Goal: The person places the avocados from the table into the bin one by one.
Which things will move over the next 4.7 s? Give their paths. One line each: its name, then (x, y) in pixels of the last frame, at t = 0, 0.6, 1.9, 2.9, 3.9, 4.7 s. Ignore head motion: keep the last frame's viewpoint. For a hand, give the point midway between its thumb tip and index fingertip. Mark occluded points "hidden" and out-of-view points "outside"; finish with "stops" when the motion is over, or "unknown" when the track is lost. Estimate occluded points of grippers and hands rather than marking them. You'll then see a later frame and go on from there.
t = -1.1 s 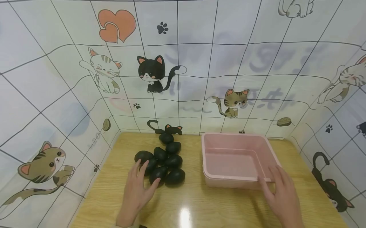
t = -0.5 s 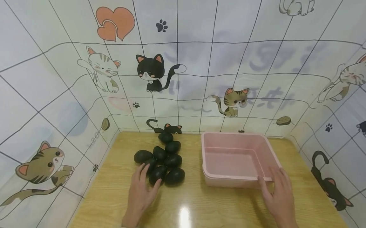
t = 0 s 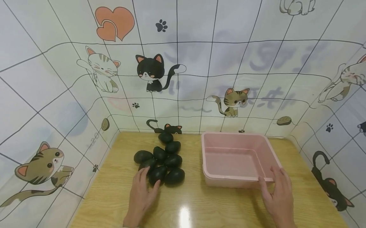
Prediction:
dark green avocado: (157, 174) (158, 174) (160, 176) (159, 175) (158, 171) (165, 166)
left hand: (156, 174) (157, 176) (161, 174) (161, 174) (160, 171) (168, 166)
right hand: (268, 173) (272, 176) (271, 181) stops

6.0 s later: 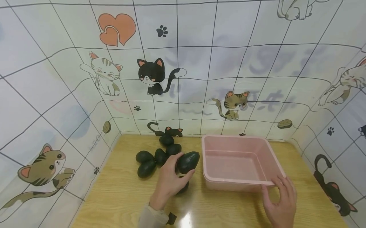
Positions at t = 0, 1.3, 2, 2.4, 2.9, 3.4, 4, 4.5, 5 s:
dark green avocado: (188, 162) (204, 166) (215, 168) (220, 167) (223, 167) (224, 166) (215, 157) stops
left hand: (191, 162) (208, 165) (218, 167) (222, 167) (225, 168) (227, 167) (222, 166) (218, 167) (213, 167)

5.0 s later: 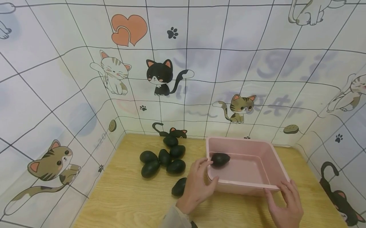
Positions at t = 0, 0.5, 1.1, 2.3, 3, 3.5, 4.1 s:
left hand: (218, 170) (214, 170) (207, 172) (194, 176) (190, 179) (189, 181) (190, 185)

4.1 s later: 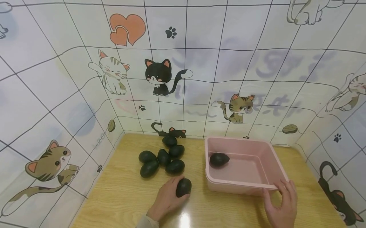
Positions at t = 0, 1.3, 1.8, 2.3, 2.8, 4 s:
dark green avocado: (184, 187) (185, 184) (187, 179) (186, 176) (189, 168) (201, 163)
left hand: (189, 185) (190, 181) (192, 177) (191, 173) (195, 166) (207, 161)

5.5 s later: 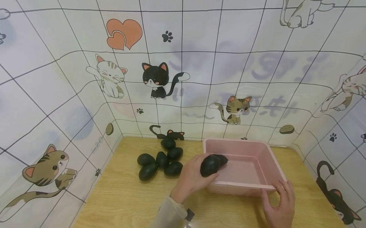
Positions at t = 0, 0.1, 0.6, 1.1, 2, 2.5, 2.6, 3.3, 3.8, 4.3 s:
dark green avocado: (210, 165) (210, 165) (212, 165) (215, 165) (218, 165) (244, 169) stops
left hand: (217, 164) (218, 165) (219, 164) (222, 164) (225, 165) (221, 164) (220, 164) (208, 163) (201, 164) (198, 164)

